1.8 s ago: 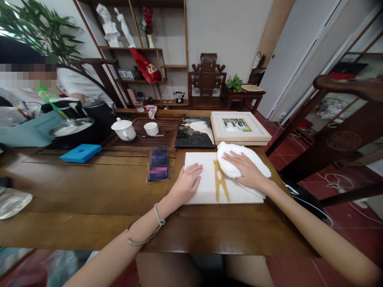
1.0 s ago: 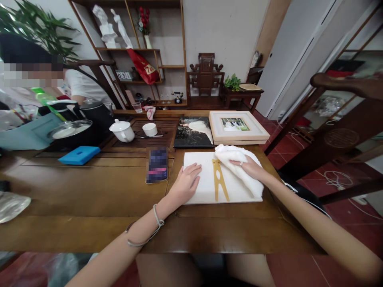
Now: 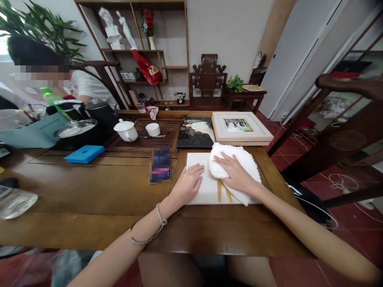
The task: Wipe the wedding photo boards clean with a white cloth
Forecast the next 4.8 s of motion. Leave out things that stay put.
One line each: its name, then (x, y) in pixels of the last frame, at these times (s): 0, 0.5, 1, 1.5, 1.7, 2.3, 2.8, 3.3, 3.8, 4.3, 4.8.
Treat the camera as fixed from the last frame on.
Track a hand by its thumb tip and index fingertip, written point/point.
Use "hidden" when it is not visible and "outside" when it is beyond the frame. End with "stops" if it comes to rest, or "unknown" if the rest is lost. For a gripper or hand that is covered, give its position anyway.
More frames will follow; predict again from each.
white cloth: (235, 169) (246, 184) (230, 186) (229, 175) (219, 195) (224, 165) (219, 158) (278, 149) (251, 166) (253, 185) (244, 175)
left hand: (201, 178)/(206, 170) (201, 177)/(206, 169) (198, 175)/(203, 166) (196, 171)/(202, 164) (195, 169)/(200, 163) (198, 175)/(201, 165) stops
right hand: (227, 178)/(213, 161) (249, 195)/(223, 176) (227, 210)/(203, 189) (213, 191)/(204, 175) (204, 216)/(192, 194) (228, 160)/(221, 162) (217, 164)/(207, 160) (274, 163)/(257, 154) (247, 177)/(238, 160) (258, 206)/(233, 181) (248, 197)/(223, 174)

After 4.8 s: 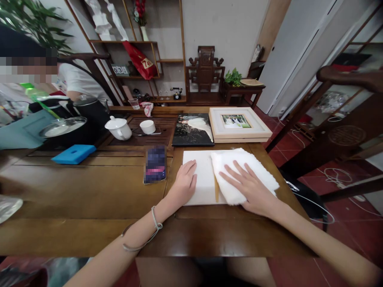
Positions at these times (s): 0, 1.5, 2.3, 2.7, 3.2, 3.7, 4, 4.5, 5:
white cloth: (243, 174) (244, 162) (242, 158) (259, 198) (223, 161) (242, 160) (228, 159) (229, 202) (223, 179)
right hand: (247, 196)/(221, 174) (243, 181)/(223, 160) (230, 173)/(219, 154) (256, 223)/(227, 189) (207, 163)/(204, 154) (233, 162)/(226, 150) (213, 167)/(207, 153) (216, 227)/(201, 195) (212, 202)/(199, 177)

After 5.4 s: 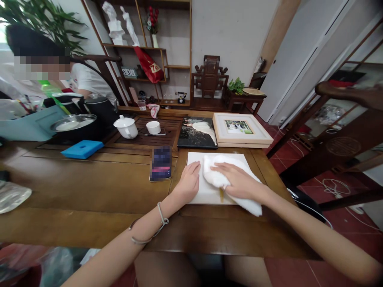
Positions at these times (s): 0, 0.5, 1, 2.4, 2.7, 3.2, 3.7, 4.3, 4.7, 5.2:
white cloth: (231, 179) (207, 159) (273, 161) (246, 170) (252, 182) (243, 173) (245, 169) (240, 195) (231, 162) (235, 189)
right hand: (224, 186)/(212, 169) (200, 158)/(195, 158) (273, 158)/(262, 147) (242, 190)/(227, 165) (258, 207)/(235, 178) (239, 194)/(221, 169) (237, 179)/(224, 160) (254, 224)/(218, 198) (223, 175)/(211, 157) (233, 211)/(211, 185)

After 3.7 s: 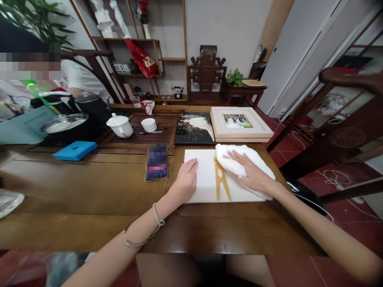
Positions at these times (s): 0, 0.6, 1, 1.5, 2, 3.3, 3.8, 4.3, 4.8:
white cloth: (244, 165) (239, 192) (230, 159) (233, 187) (227, 194) (248, 179) (236, 176) (235, 196) (243, 163)
right hand: (236, 176)/(222, 157) (253, 223)/(215, 196) (221, 172)/(209, 154) (232, 209)/(208, 184) (216, 219)/(200, 186) (254, 202)/(229, 176) (214, 187)/(211, 166) (233, 226)/(211, 201) (241, 182)/(226, 163)

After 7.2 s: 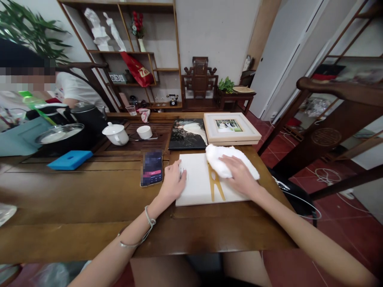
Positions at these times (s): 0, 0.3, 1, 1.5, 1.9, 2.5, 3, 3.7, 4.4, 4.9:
white cloth: (231, 162) (226, 172) (229, 176) (232, 171) (240, 173) (282, 170) (289, 152) (245, 170) stops
white wedding photo board with couple close-up: (211, 179) (197, 181) (197, 183) (201, 180) (208, 185) (235, 152) (199, 170) (191, 191) (156, 177) (171, 196)
left hand: (185, 172)/(183, 162) (183, 169)/(183, 160) (185, 167)/(187, 161) (192, 170)/(191, 165) (194, 167)/(188, 166) (209, 164)/(203, 155) (180, 176)/(171, 164) (160, 194)/(164, 183) (152, 198)/(142, 184) (161, 214)/(152, 199)
right hand: (228, 177)/(217, 163) (209, 210)/(207, 179) (214, 208)/(205, 187) (222, 204)/(214, 181) (235, 201)/(225, 181) (257, 153)/(258, 149) (286, 154)/(296, 144) (215, 178)/(210, 167) (193, 153)/(187, 137) (192, 146)/(184, 138)

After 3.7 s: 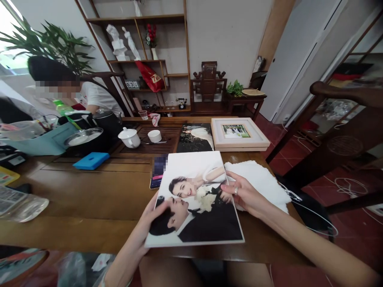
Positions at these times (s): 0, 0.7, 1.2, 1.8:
white wedding photo board with couple close-up: (196, 198) (165, 183) (178, 202) (183, 185)
dark wedding photo board with white gown: (195, 137) (195, 137) (195, 137) (189, 125)
left hand: (167, 199)/(171, 187) (160, 202)/(152, 188) (168, 217)/(160, 202) (178, 196)/(169, 185)
right hand: (220, 186)/(216, 174) (200, 158)/(194, 142) (199, 151)/(191, 143) (199, 136)/(191, 129)

